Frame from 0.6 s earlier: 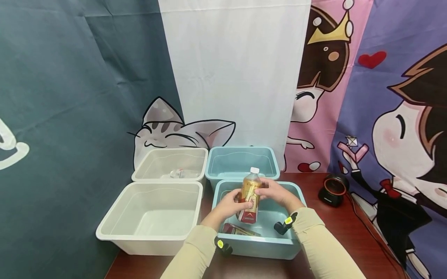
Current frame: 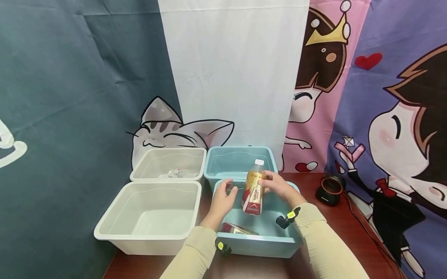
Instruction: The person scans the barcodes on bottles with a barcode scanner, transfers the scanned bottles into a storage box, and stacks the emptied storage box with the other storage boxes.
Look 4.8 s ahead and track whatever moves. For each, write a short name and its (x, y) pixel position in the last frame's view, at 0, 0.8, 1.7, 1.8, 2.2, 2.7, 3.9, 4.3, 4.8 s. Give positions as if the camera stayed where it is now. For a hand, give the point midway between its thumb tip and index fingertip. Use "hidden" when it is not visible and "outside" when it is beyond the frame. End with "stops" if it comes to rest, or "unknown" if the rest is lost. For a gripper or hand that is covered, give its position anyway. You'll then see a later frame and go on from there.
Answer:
tea bottle with red and gold label: (255, 188) (282, 173) (329, 179) (332, 183) (335, 192) (343, 201) (346, 202) (335, 183) (320, 171)
left hand: (234, 184) (214, 191) stops
right hand: (257, 179) (289, 165) (339, 174) (342, 178) (345, 189) (352, 197) (357, 199) (345, 180) (329, 168)

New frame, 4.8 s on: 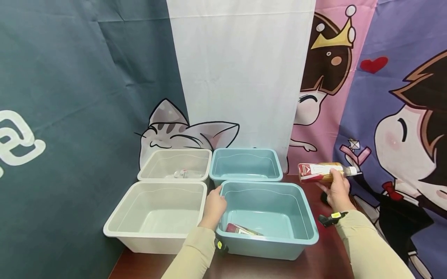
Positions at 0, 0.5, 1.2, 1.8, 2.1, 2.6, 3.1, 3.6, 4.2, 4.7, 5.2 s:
tea bottle with red and gold label: (325, 173) (306, 165) (285, 166) (283, 166) (275, 166) (243, 177) stops
right hand: (334, 170) (315, 161) (293, 163) (293, 165) (291, 163) (291, 164) (279, 167) (249, 199) (240, 216) (239, 226) (241, 233)

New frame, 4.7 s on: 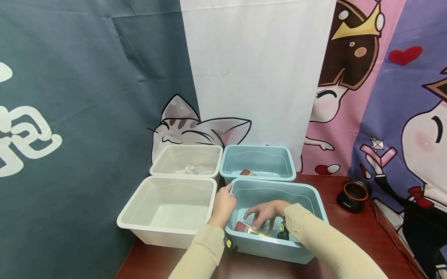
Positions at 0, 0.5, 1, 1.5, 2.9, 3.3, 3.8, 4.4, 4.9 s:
tea bottle with red and gold label: (254, 232) (255, 232) (258, 235) (262, 232) (270, 197) (270, 192) (268, 188) stops
left hand: (231, 189) (231, 188) (231, 189) (232, 189) (240, 182) (253, 185) (261, 191) (263, 194) (263, 196)
right hand: (248, 226) (251, 233) (256, 238) (258, 234) (268, 188) (271, 181) (272, 177) (272, 176) (277, 172)

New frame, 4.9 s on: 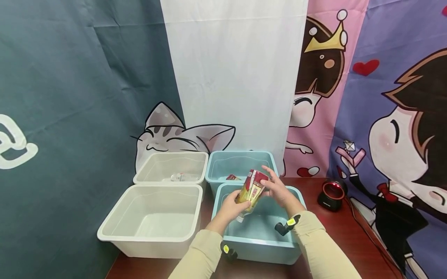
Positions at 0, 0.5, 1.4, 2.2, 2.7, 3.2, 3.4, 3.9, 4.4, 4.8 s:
tea bottle with red and gold label: (250, 193) (253, 193) (250, 181) (241, 185) (244, 190) (248, 193) (249, 194) (251, 192) (250, 190) (249, 193)
left hand: (248, 199) (248, 197) (235, 187) (233, 184) (235, 183) (240, 186) (241, 187) stops
right hand: (261, 174) (263, 173) (265, 174) (256, 186) (252, 184) (251, 189) (250, 190) (252, 187) (251, 189) (248, 192)

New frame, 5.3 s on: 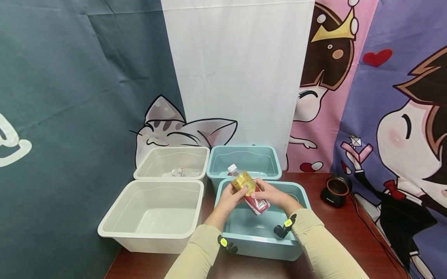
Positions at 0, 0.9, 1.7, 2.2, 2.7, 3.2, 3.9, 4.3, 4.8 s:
tea bottle with red and gold label: (250, 191) (247, 187) (248, 185) (248, 186) (249, 190) (250, 195) (253, 193) (261, 183) (280, 172)
left hand: (244, 186) (241, 183) (241, 183) (241, 185) (242, 186) (247, 189) (244, 187) (237, 187) (225, 186)
right hand: (249, 190) (252, 184) (252, 183) (250, 186) (249, 186) (249, 185) (252, 183) (263, 174) (284, 165)

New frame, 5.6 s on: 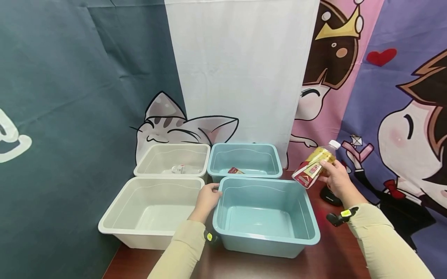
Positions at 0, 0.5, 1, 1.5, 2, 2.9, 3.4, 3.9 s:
tea bottle with red and gold label: (315, 166) (333, 171) (342, 184) (346, 192) (351, 196) (354, 199) (343, 179) (318, 159)
right hand: (323, 160) (342, 169) (350, 182) (353, 189) (359, 195) (363, 199) (352, 178) (324, 156)

